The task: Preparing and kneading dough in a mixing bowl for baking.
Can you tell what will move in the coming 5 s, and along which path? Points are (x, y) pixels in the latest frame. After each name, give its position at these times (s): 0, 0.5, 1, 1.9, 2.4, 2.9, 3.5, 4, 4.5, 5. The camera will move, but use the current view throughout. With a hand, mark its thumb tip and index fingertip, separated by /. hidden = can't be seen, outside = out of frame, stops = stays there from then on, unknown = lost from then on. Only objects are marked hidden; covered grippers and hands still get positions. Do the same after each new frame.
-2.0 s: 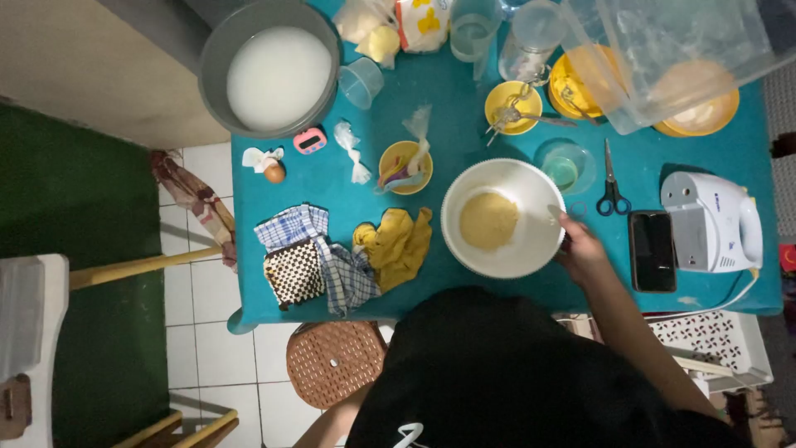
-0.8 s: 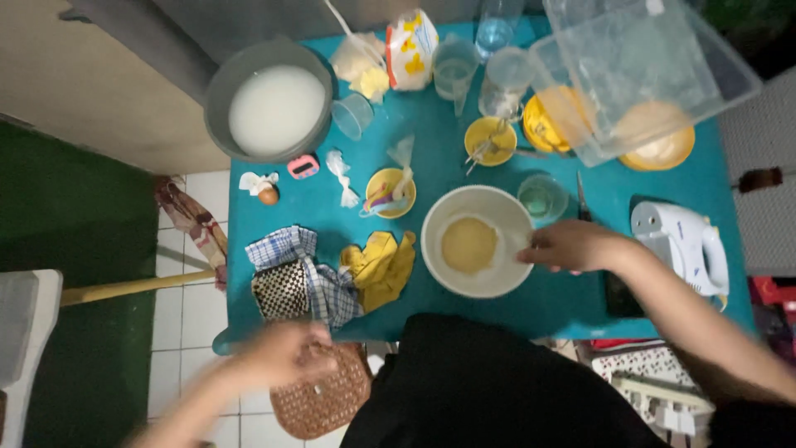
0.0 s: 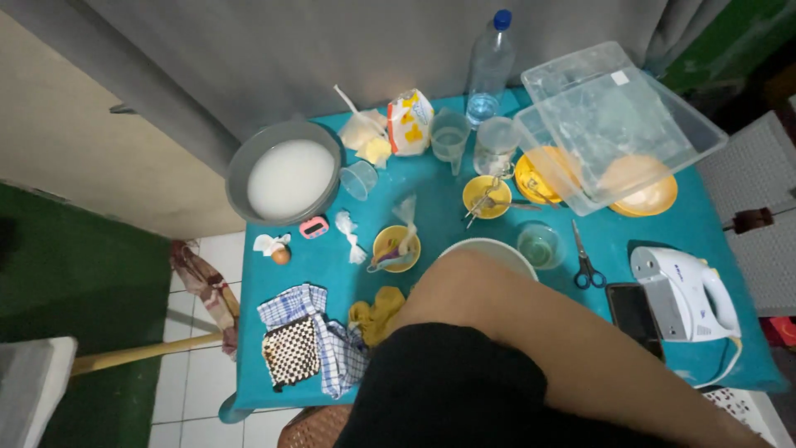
white mixing bowl: (488, 259) (488, 259) (488, 259) (488, 259) (488, 259) (488, 259) (488, 259) (488, 259) (489, 277) (477, 285)
large clear plastic box with lid: (617, 127) (617, 127) (617, 127) (617, 127) (617, 127) (617, 127) (617, 127) (617, 127) (616, 136) (645, 131)
left hand: (547, 245)/(532, 233) (717, 387)/(689, 350) (421, 343)/(429, 313) (337, 400)/(347, 324) outside/(307, 390) (355, 414)/(382, 403) (423, 353)/(412, 336) (440, 322)/(434, 314) (425, 318)/(422, 313) (426, 308)/(419, 303)
right hand: (427, 324)/(436, 302) (423, 297)/(423, 286) (508, 278)/(504, 271) (526, 341)/(532, 309) (520, 346)/(523, 315) (522, 338)/(524, 311) (529, 319)/(546, 297) (596, 242)/(587, 250) (605, 194)/(592, 200) (648, 218)/(636, 208)

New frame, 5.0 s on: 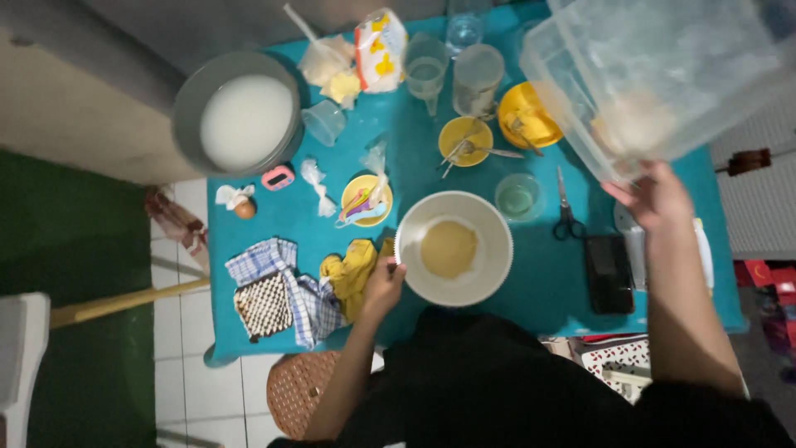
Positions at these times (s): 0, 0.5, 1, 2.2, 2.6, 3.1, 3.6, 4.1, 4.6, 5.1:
white mixing bowl: (453, 249) (456, 252) (456, 252) (456, 252) (464, 249) (469, 248) stops
large clear plastic box with lid: (653, 68) (437, 125) (184, 134) (215, 113) stops
yellow bowl of flour: (634, 127) (634, 127) (634, 127) (634, 127) (634, 127) (638, 129) (627, 158) stops
small clear round plastic cup: (519, 197) (519, 197) (519, 197) (519, 197) (519, 197) (519, 197) (519, 197) (519, 197) (533, 206) (592, 89)
left hand: (404, 266)/(397, 259) (425, 276)/(401, 233) (246, 216)/(252, 208) (325, 248)/(328, 243) (431, 264)/(415, 249) (429, 260)/(415, 247) stops
right hand: (643, 166)/(632, 153) (558, 243)/(539, 211) (373, 228)/(377, 195) (714, 228)/(719, 222) (711, 195)/(714, 192) (663, 148)/(662, 137) (644, 154)/(662, 142) (569, 173)/(571, 168) (556, 181)/(559, 184) (623, 66)/(626, 74)

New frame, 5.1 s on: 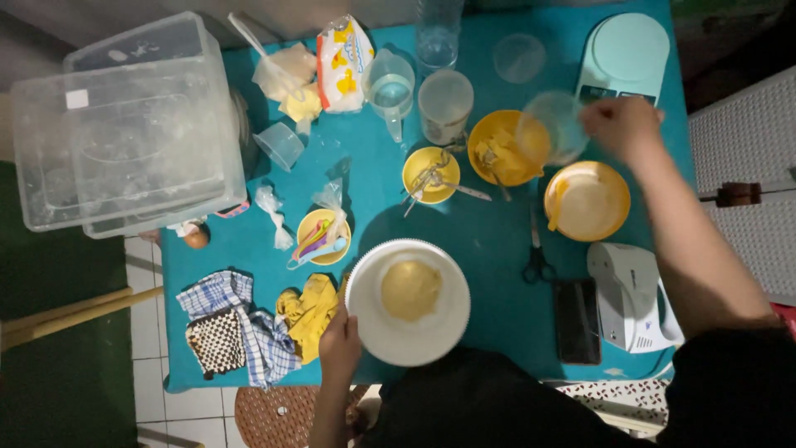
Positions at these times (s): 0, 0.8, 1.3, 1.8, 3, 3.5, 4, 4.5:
small clear round plastic cup: (553, 128) (545, 99) stops
yellow plastic spoon: (557, 204) (557, 204) (557, 204) (568, 204) (571, 222) (575, 235) (588, 222) (588, 222)
left hand: (354, 317)/(347, 300) (350, 316)/(343, 296) (350, 315)/(342, 293) (353, 316)/(345, 295) (459, 303)/(454, 281) (414, 316)/(403, 297) (373, 335)/(336, 317) (376, 335)/(354, 321)
right hand: (581, 116)/(585, 122) (581, 133)/(591, 140) (546, 201)/(567, 209) (570, 222)/(577, 223) (583, 239)/(589, 213) (586, 244)/(596, 246) (628, 211)/(638, 204) (612, 201)/(626, 198)

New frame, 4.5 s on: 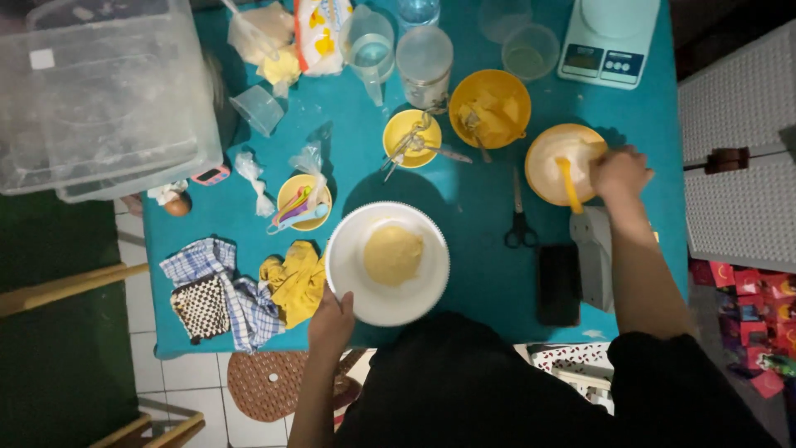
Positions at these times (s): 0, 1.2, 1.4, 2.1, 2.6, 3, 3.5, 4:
white mixing bowl: (387, 264) (357, 291) (354, 292) stops
yellow bowl of flour: (566, 164) (463, 277) (456, 277) stops
yellow plastic spoon: (568, 183) (568, 183) (568, 183) (492, 194) (477, 204) stops
clear round plastic lid: (567, 163) (567, 163) (474, 264) (499, 181) (480, 191) stops
left hand: (349, 294)/(329, 281) (315, 301)/(310, 288) stops
right hand: (595, 159)/(610, 156) (483, 266)/(493, 263) (488, 265)/(496, 260) (517, 198)/(536, 198) (445, 275)/(451, 265) (450, 274)/(450, 267) (340, 316)/(349, 307) (331, 325)/(338, 277)

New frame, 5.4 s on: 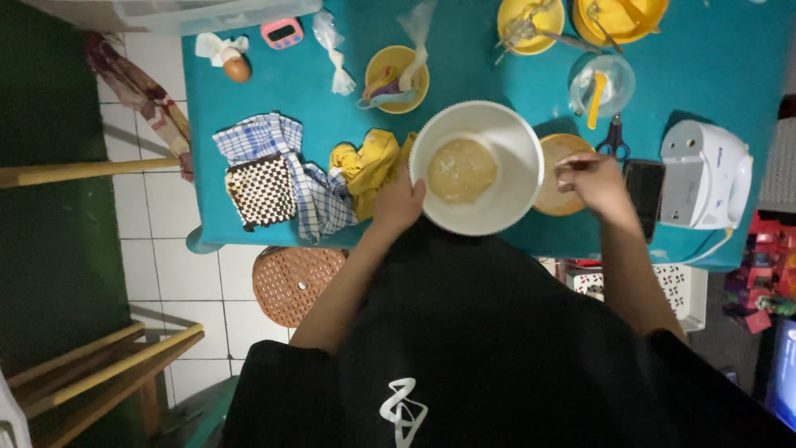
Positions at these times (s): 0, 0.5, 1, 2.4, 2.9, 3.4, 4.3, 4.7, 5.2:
ball of dough: (461, 171) (461, 171) (459, 164) (460, 163) (455, 158) (460, 156) (447, 154) stops
pink digital timer: (281, 32) (281, 32) (281, 32) (281, 32) (281, 32) (281, 32) (269, 32) (297, 88) (342, 136)
left hand: (422, 180)/(410, 163) (420, 179)/(410, 158) (421, 175)/(412, 166) (423, 171)/(414, 166) (423, 171)/(414, 156) (424, 170)/(420, 166) (290, 25)/(255, 24) (292, 78)/(295, 77) (363, 151)/(327, 114)
right hand: (556, 175)/(554, 168) (496, 151)/(506, 155) (448, 178)/(450, 186) (443, 158)/(439, 174) (428, 190)/(428, 157) (432, 190)/(430, 163) (446, 197)/(451, 159) (449, 192)/(448, 159) (442, 189)/(448, 153)

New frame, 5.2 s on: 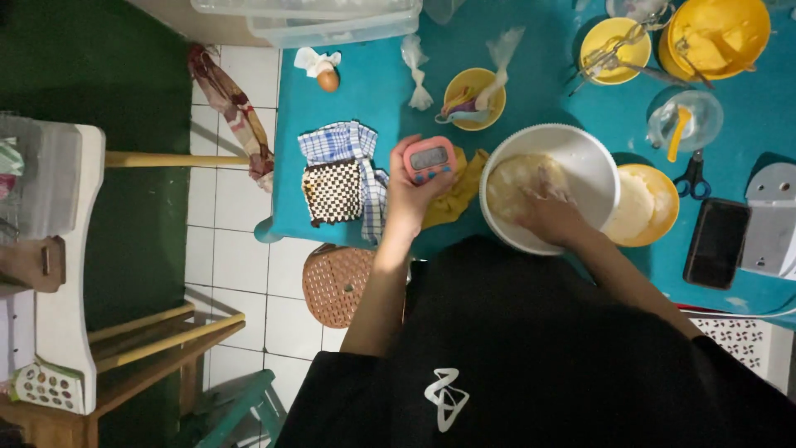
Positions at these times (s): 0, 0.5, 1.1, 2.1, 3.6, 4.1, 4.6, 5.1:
ball of dough: (526, 187) (533, 200) (538, 206) (600, 266) stops
pink digital timer: (429, 159) (409, 172) (666, 154) outside outside outside (756, 180) outside
left hand: (449, 175)/(419, 138) (421, 168)/(387, 131) (596, 123)/(547, 25) outside (709, 192)/(751, 121) (618, 111)/(631, 40) (646, 92)/(663, 29) (711, 147)/(738, 85)
right hand: (511, 219)/(520, 184) (514, 221)/(522, 189) (517, 224)/(525, 189) outside outside (768, 131)/(733, 114) (724, 134)/(703, 115) outside

